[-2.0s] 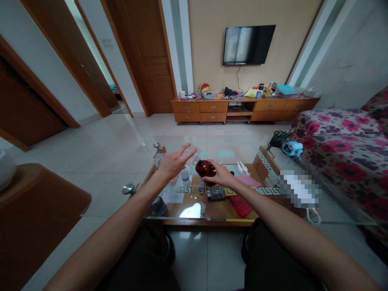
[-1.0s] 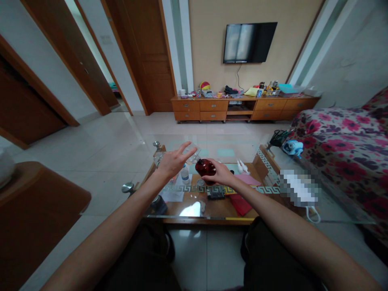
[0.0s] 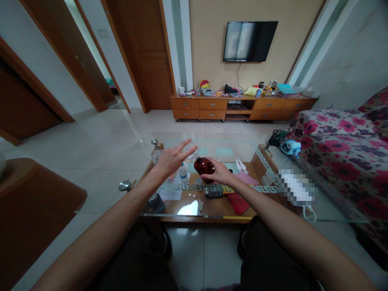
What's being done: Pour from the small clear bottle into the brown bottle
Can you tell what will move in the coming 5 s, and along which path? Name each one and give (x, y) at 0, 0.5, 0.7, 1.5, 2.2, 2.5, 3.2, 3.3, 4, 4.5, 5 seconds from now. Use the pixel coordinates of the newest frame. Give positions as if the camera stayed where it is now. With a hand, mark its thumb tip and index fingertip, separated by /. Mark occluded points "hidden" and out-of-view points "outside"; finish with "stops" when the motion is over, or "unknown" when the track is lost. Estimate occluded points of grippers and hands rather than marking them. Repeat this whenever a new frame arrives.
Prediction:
left hand: (182, 155)/(196, 148) (183, 155)/(197, 148) (183, 155)/(197, 148) (183, 153)/(198, 148) (185, 153)/(200, 149) (185, 154)/(201, 150) stops

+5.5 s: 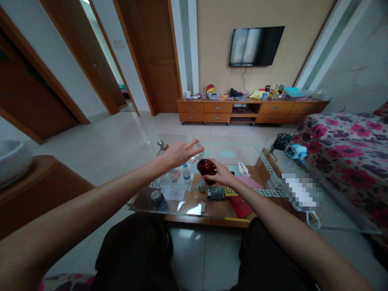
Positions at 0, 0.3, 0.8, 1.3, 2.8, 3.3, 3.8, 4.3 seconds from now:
small clear bottle: (195, 151) (197, 150) (199, 149) (199, 149) (195, 153) (185, 160) (188, 155) (211, 152)
left hand: (190, 152)/(203, 150) (192, 153)/(204, 151) (195, 155)/(206, 152) (198, 152)/(208, 152) (191, 158)/(202, 148) (190, 168)/(185, 157) (192, 161)/(186, 152) (214, 161)/(209, 140)
right hand: (205, 178)/(205, 159) (205, 178)/(205, 160) (205, 178)/(206, 160) (205, 178)/(206, 160) (206, 178)/(207, 160) (207, 178)/(208, 160) (211, 175)/(213, 154) (221, 156)/(221, 142)

